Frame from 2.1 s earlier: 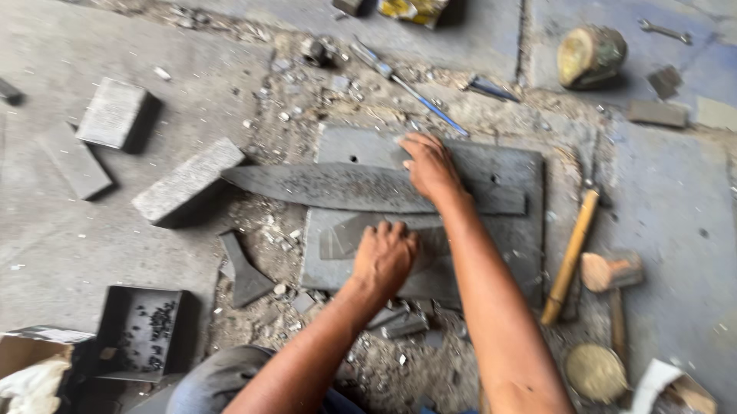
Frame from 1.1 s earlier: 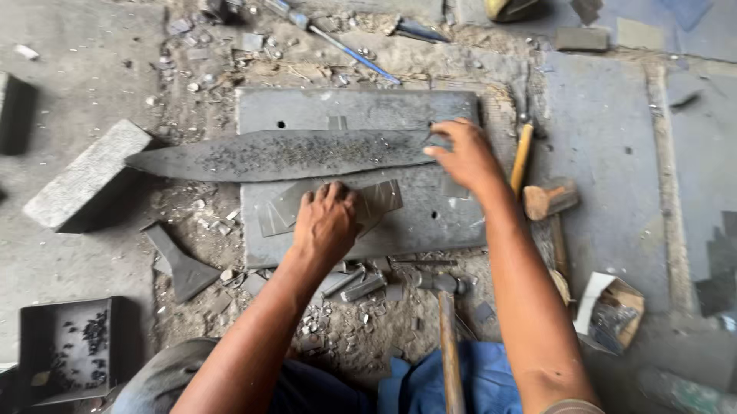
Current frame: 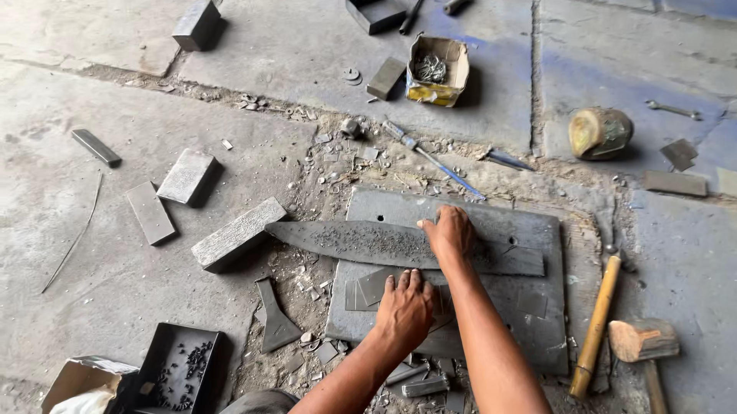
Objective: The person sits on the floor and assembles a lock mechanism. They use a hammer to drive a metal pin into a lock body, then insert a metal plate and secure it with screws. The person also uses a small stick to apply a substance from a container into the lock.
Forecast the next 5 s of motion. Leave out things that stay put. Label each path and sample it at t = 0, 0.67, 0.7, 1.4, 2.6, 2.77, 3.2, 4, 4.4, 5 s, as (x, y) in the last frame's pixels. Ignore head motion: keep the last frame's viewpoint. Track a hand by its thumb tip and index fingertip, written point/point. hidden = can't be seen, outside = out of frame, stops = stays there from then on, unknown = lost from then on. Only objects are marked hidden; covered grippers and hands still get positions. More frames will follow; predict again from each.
long rectangular metal plate: hidden hidden hidden (426, 301) (445, 292) stops
short metal plate with two holes: hidden hidden hidden hidden (391, 277) (406, 289) (390, 292) (398, 284) (411, 288) (423, 288)
small dark square metal piece: hidden hidden hidden hidden (483, 318) (484, 319) (489, 321) (499, 324) stops
left hand: (426, 306)/(425, 277) (426, 308)/(421, 272) (426, 309)/(421, 271) (415, 292)/(404, 266) (422, 292)/(405, 279) (396, 265)/(384, 253) (376, 303)/(369, 257) (383, 287)/(373, 271) (384, 282)/(372, 268) (386, 245)/(378, 248)
right hand: (421, 224)/(439, 216) (439, 267)/(437, 256) (439, 267)/(436, 257) (483, 321)/(478, 316) (462, 353)/(489, 313) (460, 347)/(487, 305) (435, 329)/(458, 291) (427, 392)/(449, 342) outside/(448, 403) outside/(449, 398)

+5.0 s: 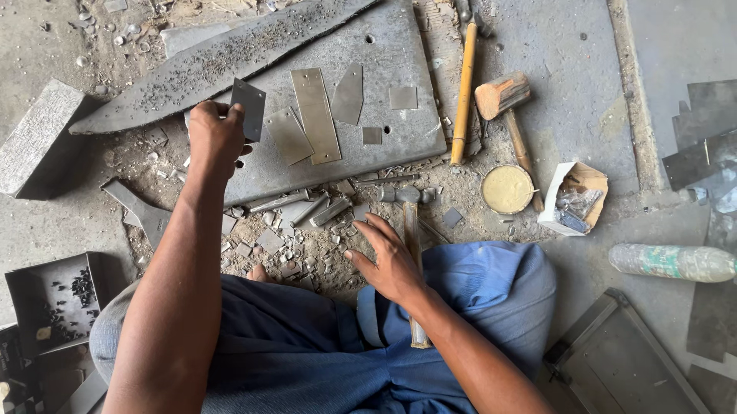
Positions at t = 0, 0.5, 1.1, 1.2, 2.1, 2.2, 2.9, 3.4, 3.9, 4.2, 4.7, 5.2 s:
short metal plate with two holes: (248, 110) (260, 111) (245, 95) stops
short scored metal plate: (289, 137) (289, 137) (289, 137) (289, 137) (261, 121) (258, 123) (281, 135) (267, 136) (249, 147) (261, 143) (263, 147) (272, 132)
left hand: (241, 103)/(238, 113) (269, 128)/(252, 121) (285, 142)/(230, 99) (287, 150)/(226, 96) (258, 88)/(242, 89) (260, 81)/(242, 80) (374, 152)/(358, 161) (364, 152)/(338, 138) (254, 149)/(231, 113) (259, 162)/(237, 122) (266, 163)/(241, 126) (272, 147)/(250, 118)
right hand: (351, 255)/(360, 223) (354, 252)/(362, 221) (300, 168)/(324, 144) (288, 162)/(315, 144) (306, 177)/(321, 141) (300, 184)/(316, 149) (341, 194)/(352, 166) (371, 201)/(387, 175) (369, 198)/(385, 174) (375, 192)/(390, 170) (375, 188)/(390, 166) (382, 177)/(394, 157)

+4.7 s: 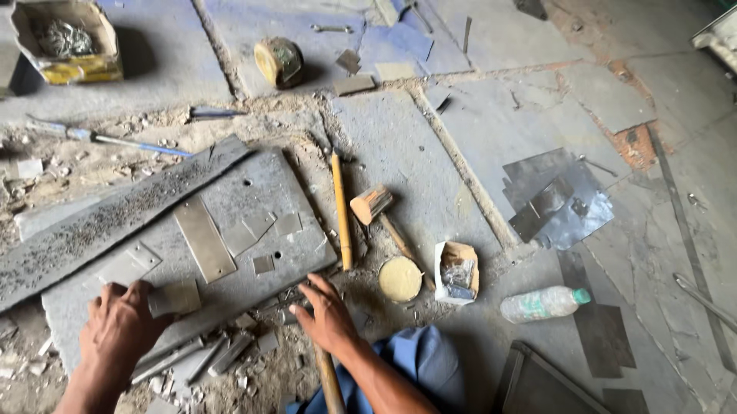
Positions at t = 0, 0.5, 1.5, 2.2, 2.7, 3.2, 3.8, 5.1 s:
short scored metal plate: (173, 299) (182, 281) (165, 302) stops
ball-peen hammer with wooden handle: (328, 377) (328, 377) (328, 377) (328, 377) (328, 377) (306, 389) (296, 398) (211, 358)
steel punch: hidden hidden hidden hidden (215, 319) (128, 277) (142, 281) (159, 287)
left hand: (178, 314)/(147, 284) (182, 296)/(156, 274) (135, 289)/(114, 286) (199, 347)/(195, 341) (204, 331)/(196, 333) (116, 268)/(106, 259) (148, 270)/(142, 262) (156, 274)/(168, 274)
right hand: (293, 307)/(304, 283) (299, 295)/(306, 274) (306, 282)/(313, 265) (300, 287)/(308, 269) (299, 284)/(307, 266) (298, 327)/(311, 302) (312, 346)/(309, 347) (235, 334)/(244, 287)

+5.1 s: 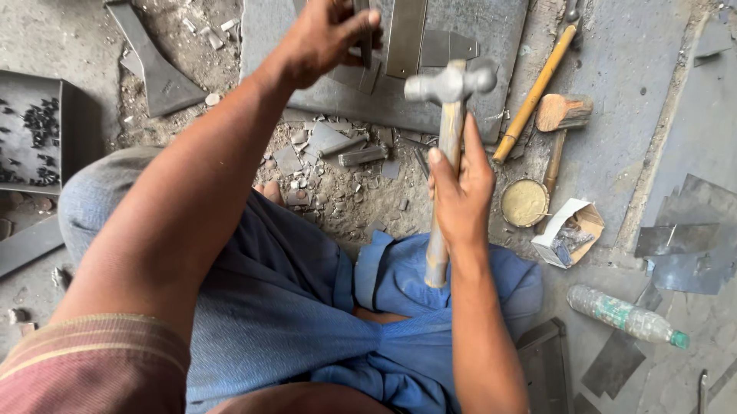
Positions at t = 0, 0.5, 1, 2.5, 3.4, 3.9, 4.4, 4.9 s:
ball-peen hammer with wooden handle: (447, 173) (478, 188) (499, 154) (456, 271) stops
steel punch: (364, 32) (367, 43) (394, 61) hidden hidden hidden hidden hidden
black padlock with keys: hidden hidden hidden (545, 243) (614, 234) (480, 152) (463, 134) (438, 155)
clear plastic wrapper: hidden hidden hidden (547, 240) (631, 233) (485, 125) (459, 115) (494, 164)
left hand: (375, 16)/(377, 24) (383, 44)/(383, 37) (390, 87)/(387, 75) (345, 139)/(336, 120) (415, 129)/(415, 106) (509, 114)/(504, 116) (443, 60)/(473, 90) (421, 95)/(453, 143)
right hand: (431, 152)/(464, 112) (469, 164)/(512, 120) (488, 125)/(551, 86) (535, 243)/(543, 236) (636, 247)/(629, 233) (511, 152)/(516, 128) (472, 158)/(471, 155) (508, 167)/(516, 164)

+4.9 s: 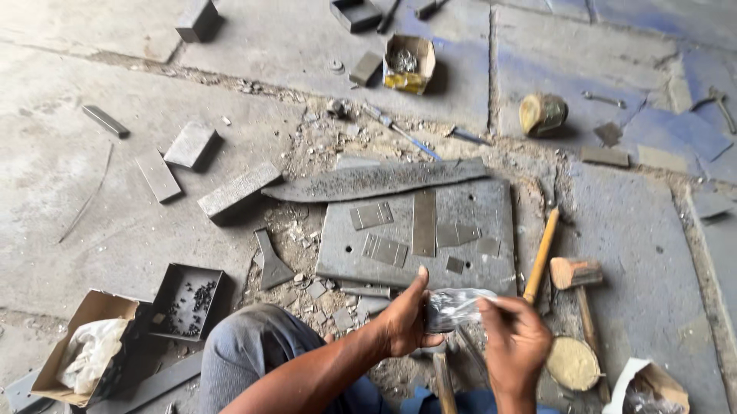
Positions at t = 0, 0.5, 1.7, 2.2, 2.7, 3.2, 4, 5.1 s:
black padlock with keys: (442, 312) (414, 288) (423, 297) (413, 289) (416, 299) (416, 304) (414, 339) (416, 340)
clear plastic wrapper: (463, 306) (526, 348) hidden hidden hidden hidden hidden hidden
left hand: (420, 269)/(454, 302) (412, 260)/(420, 263) (429, 267)/(449, 250) (419, 263)/(442, 247) (426, 272)/(450, 257) (428, 280)/(451, 266) (447, 319)/(454, 317) (447, 312)/(445, 318)
right hand: (474, 307)/(479, 304) (542, 360)/(548, 356) (425, 330)/(432, 316) (435, 321)/(437, 308) (434, 319)/(438, 309) (461, 317)/(463, 311) (475, 314)/(477, 308) (454, 318)/(460, 306)

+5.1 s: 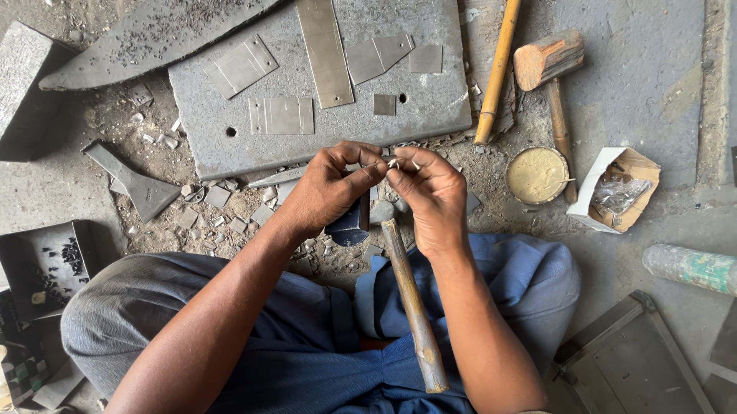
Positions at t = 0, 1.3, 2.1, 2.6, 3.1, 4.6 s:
black padlock with keys: (349, 221) (349, 225) (351, 223) (354, 219) (353, 218) (326, 100)
left hand: (381, 169)/(381, 175) (381, 181)/(379, 172) (377, 180)/(378, 170) (378, 181)/(381, 165) (376, 179)/(379, 162) (332, 99)/(328, 83)
right hand: (390, 174)/(397, 153) (397, 174)/(392, 160) (393, 178)/(393, 164) (394, 175)/(395, 167) (390, 173)/(392, 162) (359, 83)/(360, 82)

